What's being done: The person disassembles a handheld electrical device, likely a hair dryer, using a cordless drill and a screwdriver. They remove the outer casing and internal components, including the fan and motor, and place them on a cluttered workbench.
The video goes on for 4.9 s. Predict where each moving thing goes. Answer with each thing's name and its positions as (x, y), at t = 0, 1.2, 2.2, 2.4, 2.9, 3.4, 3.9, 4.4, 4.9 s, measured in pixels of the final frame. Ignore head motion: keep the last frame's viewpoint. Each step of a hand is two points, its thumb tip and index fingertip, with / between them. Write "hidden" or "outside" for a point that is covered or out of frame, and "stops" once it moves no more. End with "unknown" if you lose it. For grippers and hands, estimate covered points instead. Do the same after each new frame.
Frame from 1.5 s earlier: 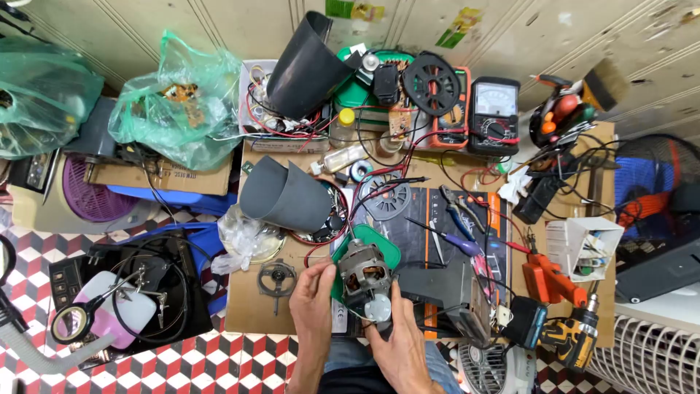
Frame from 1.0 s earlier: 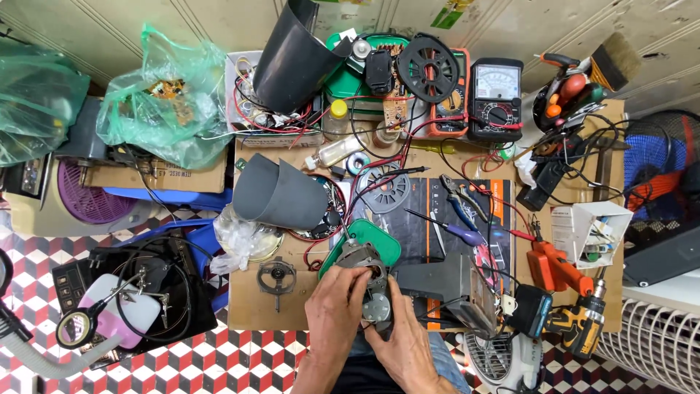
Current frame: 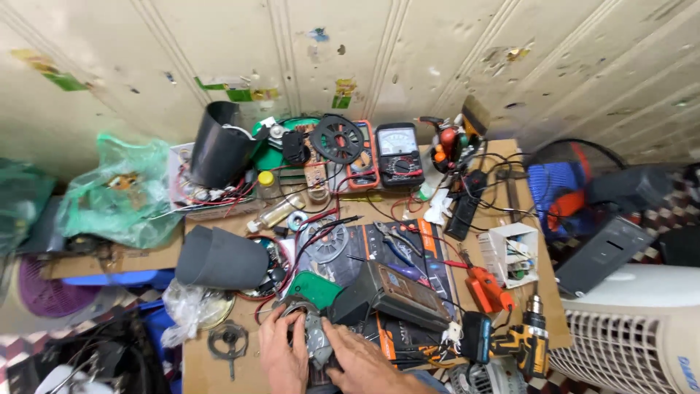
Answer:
metal fan motor: (306, 328) (314, 343) (314, 349) (313, 348) (313, 346) (316, 344) (315, 345) (317, 349) (316, 343)
dark gray plastic fan base: (392, 298) (389, 289) (391, 303) (391, 302) (397, 303) (395, 301) (394, 303) (399, 303) (409, 304)
left hand: (300, 319)/(294, 314) (307, 337)/(301, 333) (311, 354)/(305, 347) (310, 353)/(304, 344) (314, 353)/(311, 347) (318, 348)/(321, 348) (325, 364)/(319, 346) (327, 356)/(320, 345) (317, 354)/(313, 341)
right hand: (330, 377)/(328, 318) (333, 384)/(333, 337) outside/(336, 350) outside/(335, 350) outside/(332, 349) (336, 392)/(334, 347) outside/(337, 351) (342, 390)/(346, 339) (554, 328)/(543, 325)

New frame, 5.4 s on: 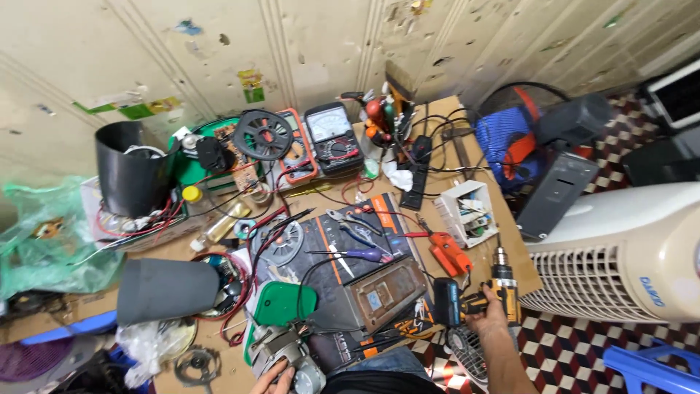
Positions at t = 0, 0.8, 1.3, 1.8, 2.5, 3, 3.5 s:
metal fan motor: (288, 359) (291, 339) (289, 342) (284, 342) stops
dark gray plastic fan base: (377, 298) (373, 283) (370, 281) (364, 283) (358, 285) stops
yellow and black cordless drill: (486, 300) (585, 375) outside outside outside outside outside
left hand: (290, 368)/(282, 359) (291, 340)/(287, 332) (284, 340)/(286, 328) stops
right hand: (481, 283)/(476, 290) (600, 378)/(574, 350) outside outside/(391, 389) outside outside outside

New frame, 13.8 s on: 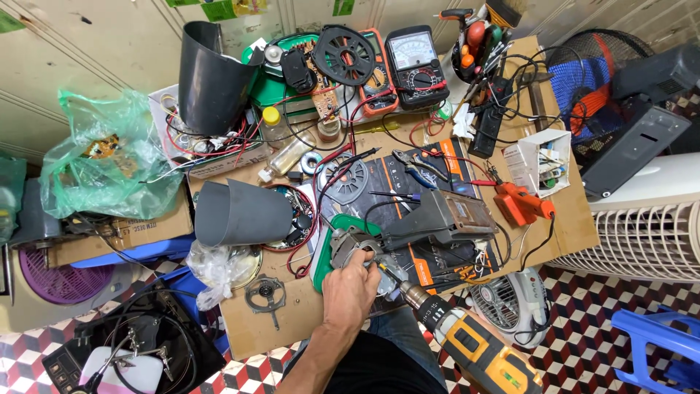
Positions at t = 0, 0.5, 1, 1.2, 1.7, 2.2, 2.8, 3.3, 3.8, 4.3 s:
metal fan motor: (361, 258) (366, 254) (356, 252) (341, 248) (360, 247) (371, 242) (368, 248) (364, 246) (353, 243) (359, 255)
dark gray plastic fan base: (444, 219) (444, 219) (444, 219) (444, 219) (444, 219) (444, 219) (444, 219) (444, 219) (444, 219) (412, 204)
yellow and black cordless drill: hidden hidden (606, 343) (594, 290) (562, 237) (566, 234) stops
left hand: (374, 267)/(371, 256) (374, 261)/(371, 250) (360, 251)/(352, 241) (343, 245)/(336, 235) (358, 248)/(349, 240) (371, 240)/(362, 233) (370, 244)/(362, 237) (364, 245)/(356, 238) (357, 242)/(349, 235) (367, 253)/(361, 246)

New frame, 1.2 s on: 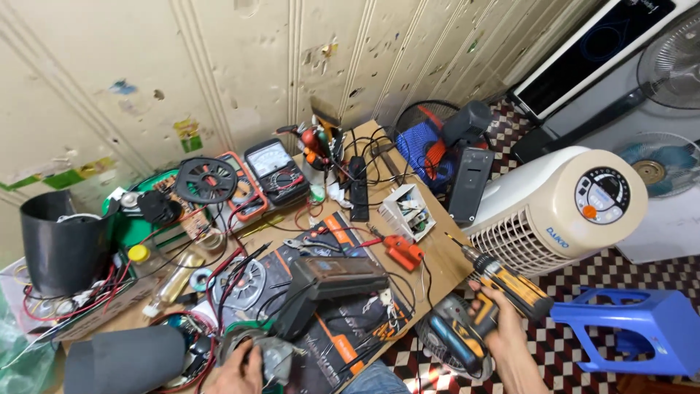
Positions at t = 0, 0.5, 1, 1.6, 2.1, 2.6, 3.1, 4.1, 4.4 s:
metal fan motor: (257, 353) (258, 349) (267, 339) (262, 347) (262, 346) (260, 345) (252, 359) (245, 360) (262, 371)
dark gray plastic fan base: (330, 285) (330, 285) (330, 285) (330, 285) (330, 285) (330, 285) (293, 289) (301, 300) (329, 303)
yellow and black cordless drill: (490, 301) (467, 257) (460, 256) (406, 287) stops
left hand: (257, 349)/(249, 341) (255, 350)/(245, 346) (265, 337)/(256, 334) (262, 343)/(256, 338) (260, 345)/(254, 340) (262, 343)/(254, 339) (259, 354)/(252, 349) (279, 362)/(244, 357) (305, 390)/(256, 363)
right hand: (485, 288)/(483, 279) (462, 245)/(456, 243) (469, 232)/(466, 228) (371, 323)/(373, 322) (375, 319)/(367, 312) (355, 249)/(363, 263) (285, 300)/(277, 281) (322, 327)/(292, 268) (329, 344)/(310, 282)

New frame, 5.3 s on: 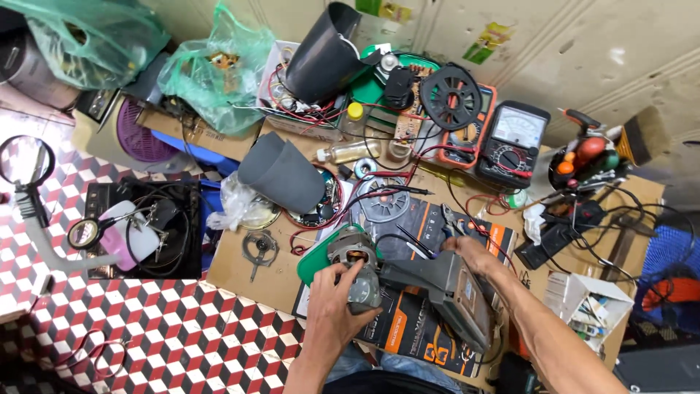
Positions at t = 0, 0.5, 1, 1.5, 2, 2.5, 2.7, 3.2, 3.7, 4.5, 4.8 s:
purple-handled screwdriver: (424, 248) (459, 238) (414, 360) (390, 359) (388, 357) (365, 340) (358, 336) (368, 345) (370, 347) (357, 341) (360, 342)
right hand: (446, 248)/(440, 252) (463, 243)/(461, 233) (408, 367)/(419, 333) (382, 366)/(397, 338) (381, 361)/(397, 335) (363, 372)/(360, 330) (358, 374)/(354, 328) (359, 350)/(379, 331) (359, 351)/(382, 333) (350, 371)/(356, 329) (350, 362)/(358, 326)

